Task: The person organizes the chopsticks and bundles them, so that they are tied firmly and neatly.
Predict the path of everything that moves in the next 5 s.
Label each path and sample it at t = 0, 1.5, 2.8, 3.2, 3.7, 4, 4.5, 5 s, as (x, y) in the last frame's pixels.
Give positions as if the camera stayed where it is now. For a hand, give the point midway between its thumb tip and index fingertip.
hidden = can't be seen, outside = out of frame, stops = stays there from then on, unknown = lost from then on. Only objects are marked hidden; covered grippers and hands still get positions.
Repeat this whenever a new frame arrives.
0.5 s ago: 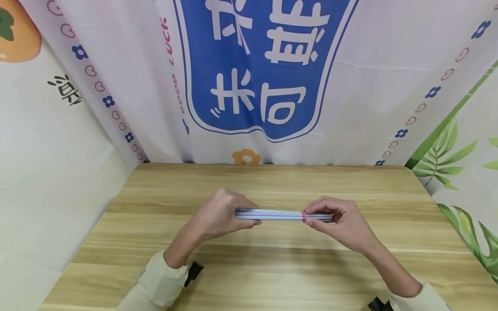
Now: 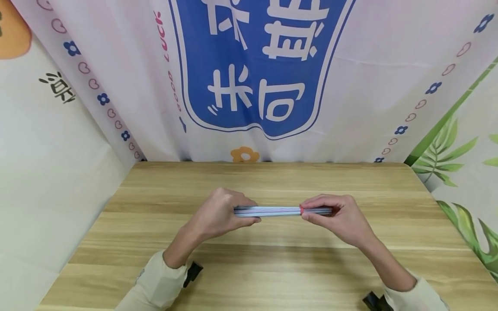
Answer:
red rubber band: (302, 211) (295, 213) (296, 217) (295, 217) (293, 220) (292, 220) stops
left hand: (252, 217) (255, 217) (260, 220) stops
right hand: (297, 211) (288, 214) (283, 219) (288, 221) (282, 221) stops

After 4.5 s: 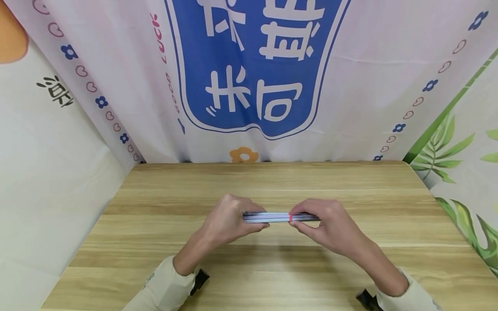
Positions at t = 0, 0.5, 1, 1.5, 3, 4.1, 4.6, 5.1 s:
red rubber band: (290, 218) (288, 219) (286, 221) (287, 216) (281, 212) (277, 212) (276, 215) (276, 220)
left hand: (260, 220) (260, 221) (262, 222) (258, 219) (256, 216) (251, 214) (250, 216) (242, 222)
right hand: (284, 221) (280, 222) (275, 222) (282, 219) (298, 213) (309, 217) (307, 219) (306, 224)

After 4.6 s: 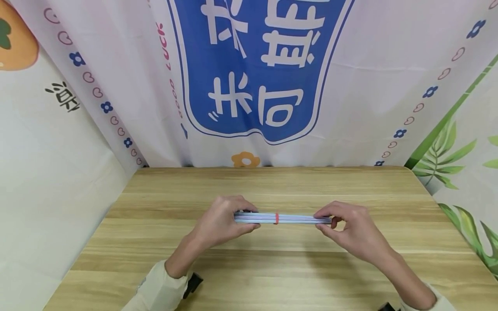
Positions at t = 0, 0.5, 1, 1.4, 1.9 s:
bundle of light blue chopsticks: (279, 219) (278, 225) (276, 226) stops
left hand: (251, 220) (244, 226) (239, 227) stops
right hand: (308, 223) (307, 228) (307, 230) (303, 233) (300, 231)

